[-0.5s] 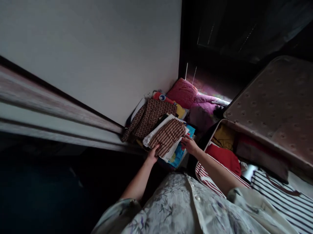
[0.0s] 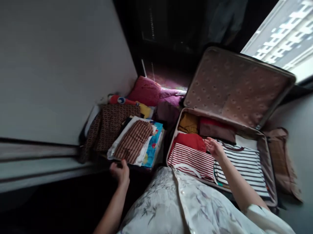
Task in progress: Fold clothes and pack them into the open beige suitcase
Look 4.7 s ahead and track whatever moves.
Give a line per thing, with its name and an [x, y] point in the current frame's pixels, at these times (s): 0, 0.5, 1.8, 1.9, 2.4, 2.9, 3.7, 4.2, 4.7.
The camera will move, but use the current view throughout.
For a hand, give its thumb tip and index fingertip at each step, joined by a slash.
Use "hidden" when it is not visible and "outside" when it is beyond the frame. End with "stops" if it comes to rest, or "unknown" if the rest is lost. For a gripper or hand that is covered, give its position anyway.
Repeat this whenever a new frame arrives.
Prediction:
dark red folded garment: [217, 131] [217, 130] [211, 157] [201, 166] [158, 146] [159, 144] [159, 141] [172, 142] [172, 142]
red and white striped shirt: [192, 161] [192, 161] [192, 161] [192, 161] [192, 161] [192, 161] [192, 161] [194, 163] [182, 148]
left hand: [125, 158]/[119, 158] [197, 151]/[195, 148] [187, 169]/[180, 162] [177, 180]/[171, 172] [159, 159]/[151, 154] [158, 164]/[155, 158] [154, 163]/[151, 159] [188, 156]/[191, 148] [173, 164]/[168, 161]
right hand: [209, 140]/[209, 139] [238, 132]/[239, 134] [227, 169]/[232, 167] [217, 170]/[221, 163] [166, 134]/[164, 128] unknown

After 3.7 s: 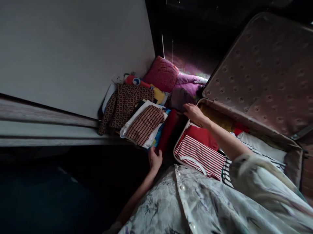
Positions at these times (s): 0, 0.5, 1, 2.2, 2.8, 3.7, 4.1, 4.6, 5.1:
dark red folded garment: [168, 131] [182, 136] [182, 136] hidden hidden hidden hidden hidden hidden
red and white striped shirt: [201, 157] [205, 160] [198, 146] [176, 139] stops
bright red garment: [202, 136] [202, 136] [202, 136] [195, 148] [212, 133] [209, 127] [190, 122] [154, 121] [154, 121]
mustard yellow garment: [218, 118] [218, 118] [218, 118] [218, 118] [218, 118] [228, 123] [217, 102] hidden hidden
left hand: [160, 149]/[157, 145] [195, 150]/[200, 143] [178, 156]/[174, 151] [195, 144]/[193, 133] [210, 126]/[211, 119] [203, 119]/[205, 110] [185, 119]/[179, 109] [141, 121]/[125, 116] [207, 160]/[206, 155]
right hand: [184, 115]/[183, 110] [217, 165]/[218, 162] [213, 137]/[213, 132] [205, 152]/[203, 148] [227, 152]/[228, 145] [223, 161]/[221, 156] [222, 161]/[219, 157] [224, 166]/[225, 158] [249, 194]/[240, 175]

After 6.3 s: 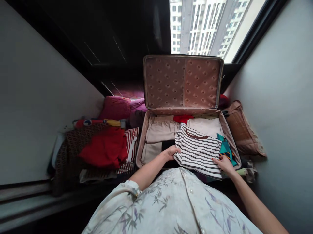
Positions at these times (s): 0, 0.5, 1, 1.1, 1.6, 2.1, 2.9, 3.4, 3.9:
black and white striped shirt: [198, 151] [178, 150] [63, 173] [57, 164] [74, 150] [81, 140] stops
teal and orange patterned garment: [226, 150] [226, 150] [226, 150] [226, 150] [226, 150] [226, 150] [206, 153] [207, 154] [212, 151]
black folded garment: [168, 146] [168, 146] [168, 146] [168, 146] [168, 146] [168, 146] [168, 146] [168, 146] [176, 149]
left hand: [180, 154]/[184, 147] [164, 157]/[167, 151] [66, 178]/[73, 164] [41, 181]/[49, 167] [78, 163]/[80, 154] [77, 150]/[82, 143] [200, 154]/[197, 154] unknown
right hand: [211, 158]/[215, 157] [182, 153]/[190, 136] [60, 196]/[60, 165] [58, 196]/[55, 168] [149, 158]/[154, 151] [205, 151]/[208, 147] [215, 157]/[224, 147] [217, 155]/[222, 149] [215, 157]/[217, 146]

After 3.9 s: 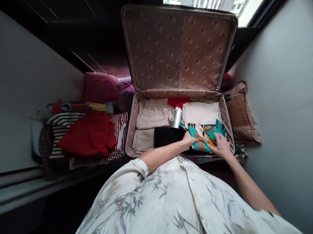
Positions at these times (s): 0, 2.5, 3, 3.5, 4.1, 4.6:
teal and orange patterned garment: [206, 137] [172, 138] [76, 139] [79, 139] [70, 139] [77, 137]
black folded garment: [169, 138] hidden hidden [110, 137] stops
left hand: [199, 142]/[195, 132] [163, 143]/[163, 139] [28, 152]/[42, 139] [86, 144]/[76, 135] [97, 141]/[82, 135] [157, 148]/[157, 143]
right hand: [209, 144]/[213, 134] [178, 140]/[182, 130] [77, 141]/[92, 124] [140, 144]/[143, 135] [195, 136]/[199, 122] [200, 116]/[200, 113]

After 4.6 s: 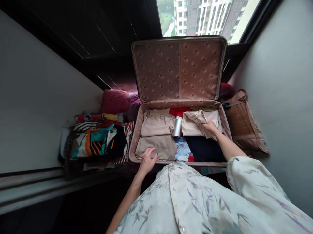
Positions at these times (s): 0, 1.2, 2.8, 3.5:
cream folded garment: [202, 124] [199, 116] hidden [147, 142]
beige elastic-waist shorts: [157, 125] [158, 124] hidden [165, 136]
left hand: [156, 153]/[157, 149] [154, 126]/[156, 126] [137, 143]/[141, 145] [148, 149]/[147, 141]
right hand: [200, 124]/[201, 122] [200, 116]/[202, 115] unknown

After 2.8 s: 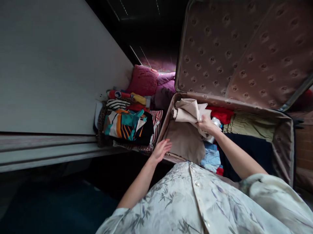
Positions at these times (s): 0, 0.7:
left hand: [167, 139]/[169, 140] [178, 149]/[178, 141]

